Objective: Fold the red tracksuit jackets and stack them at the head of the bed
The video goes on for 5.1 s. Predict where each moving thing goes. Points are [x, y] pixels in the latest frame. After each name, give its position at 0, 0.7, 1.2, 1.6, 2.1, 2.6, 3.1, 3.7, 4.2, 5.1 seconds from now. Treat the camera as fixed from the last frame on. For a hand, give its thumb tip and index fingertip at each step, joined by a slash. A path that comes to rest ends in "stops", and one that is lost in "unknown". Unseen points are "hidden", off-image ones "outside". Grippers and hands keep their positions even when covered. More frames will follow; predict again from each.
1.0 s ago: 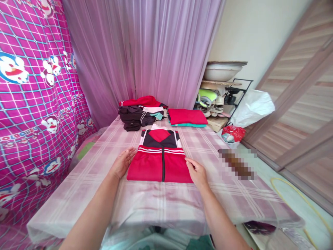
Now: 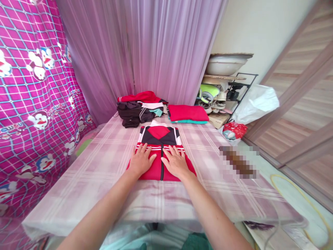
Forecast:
left hand: [152, 153]/[150, 146] [154, 156]/[151, 148] [153, 157]/[151, 149] [153, 158]/[151, 149] [151, 159]/[150, 150] [153, 159]/[151, 150] [153, 157]/[151, 149] [158, 160]/[157, 153] [151, 164]/[153, 158] [128, 174]/[127, 175]
right hand: [164, 155]/[165, 147] [165, 158]/[165, 150] [165, 159]/[164, 151] [165, 160]/[164, 152] [166, 161]/[163, 152] [167, 159]/[164, 153] [167, 158]/[164, 152] [170, 163]/[168, 154] [180, 167]/[176, 159] [195, 165]/[191, 163]

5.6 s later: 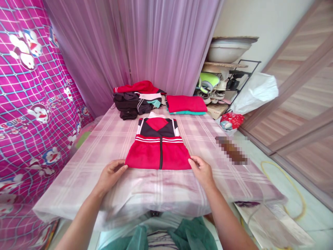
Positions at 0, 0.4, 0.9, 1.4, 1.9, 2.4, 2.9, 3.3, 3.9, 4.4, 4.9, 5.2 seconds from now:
red tracksuit jacket with blue badge: [159, 146] [158, 146] [159, 146] [159, 146] [159, 143] [160, 149] [158, 139] stops
left hand: [127, 166]/[127, 164] [128, 166]/[126, 160] [127, 166]/[129, 158] [128, 172]/[134, 160] [129, 158]/[131, 155] [125, 163]/[126, 165] [134, 120]/[134, 122] [135, 123]/[135, 125] [156, 132]/[154, 127] [155, 131]/[154, 126] [150, 134]/[146, 128] [150, 134]/[146, 128]
right hand: [189, 159]/[188, 158] [189, 160]/[189, 155] [189, 160]/[190, 157] [191, 170]/[183, 160] [190, 157]/[183, 152] [197, 160]/[190, 157] [182, 121]/[180, 121] [179, 125]/[178, 125] [158, 130]/[159, 126] [169, 132]/[168, 129] [164, 130]/[165, 127] [162, 136]/[163, 130]

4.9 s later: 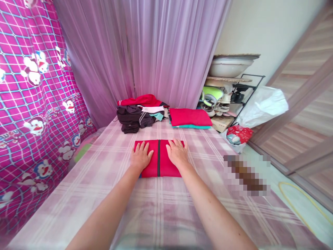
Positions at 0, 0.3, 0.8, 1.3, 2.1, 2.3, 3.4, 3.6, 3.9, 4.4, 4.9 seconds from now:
left hand: [152, 151]/[148, 143] [152, 150]/[148, 143] [149, 150]/[147, 144] [129, 159]/[130, 163] [134, 162]/[134, 166] [133, 163]/[131, 163] [154, 148]/[150, 141] [153, 148]/[149, 141] [152, 148]/[149, 141] [152, 148]/[149, 141] [157, 163]/[154, 153]
right hand: [167, 147]/[168, 142] [165, 153]/[166, 146] [181, 159]/[179, 152] [186, 158]/[188, 155] [185, 159]/[186, 159] [186, 157]/[188, 153] [162, 147]/[163, 142] [169, 147]/[170, 144] [172, 149]/[173, 145] [183, 158]/[181, 151] [183, 158]/[181, 151]

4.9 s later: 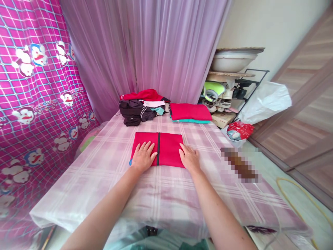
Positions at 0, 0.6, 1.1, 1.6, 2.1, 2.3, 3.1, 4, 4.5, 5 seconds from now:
left hand: [156, 153]/[154, 144] [136, 150]/[136, 145] [136, 151]/[134, 149] [136, 151]/[135, 148] [136, 150]/[136, 149] [134, 148]/[135, 148] [135, 149]/[135, 149] [134, 149]/[134, 149] [134, 149]/[134, 149] [134, 149]/[133, 145]
right hand: [181, 150]/[179, 144] [181, 150]/[180, 144] [185, 150]/[186, 150] [184, 153]/[185, 154] [184, 153]/[184, 153] [184, 153]/[184, 153] [183, 154]/[184, 156] [183, 154]/[183, 156] [183, 152]/[183, 155] [182, 146]/[182, 141]

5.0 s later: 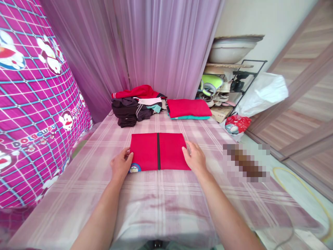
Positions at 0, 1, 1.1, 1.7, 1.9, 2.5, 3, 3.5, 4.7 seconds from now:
left hand: [131, 153]/[130, 148] [145, 140]/[145, 135] [145, 140]/[145, 136] [145, 140]/[144, 135] [145, 140]/[144, 135] [150, 157]/[147, 148] [132, 160]/[131, 158] [132, 161]/[130, 162] [140, 142]/[135, 143]
right hand: [183, 147]/[183, 141] [149, 144]/[151, 137] [150, 142]/[152, 135] [169, 139]/[170, 136] [175, 143]/[174, 138] [176, 161]/[172, 152] [188, 160]/[187, 159] [186, 161]/[186, 162] [180, 140]/[180, 143]

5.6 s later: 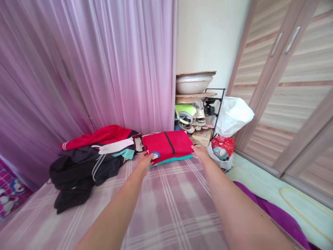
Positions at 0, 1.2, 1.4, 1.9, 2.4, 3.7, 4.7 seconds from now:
red tracksuit jacket with white collar: [107, 137] [107, 137] [107, 137] [107, 137] [107, 137] [91, 180] [138, 201]
left hand: [155, 151]/[150, 150] [108, 156]/[106, 150] [105, 156]/[103, 149] [106, 152]/[103, 150] [105, 164]/[98, 155] outside outside/[72, 235]
right hand: [191, 142]/[190, 144] [189, 161]/[188, 161] [188, 162]/[186, 162] [187, 161]/[186, 163] [187, 162]/[186, 163] [180, 214]/[176, 212] [207, 203]/[204, 191]

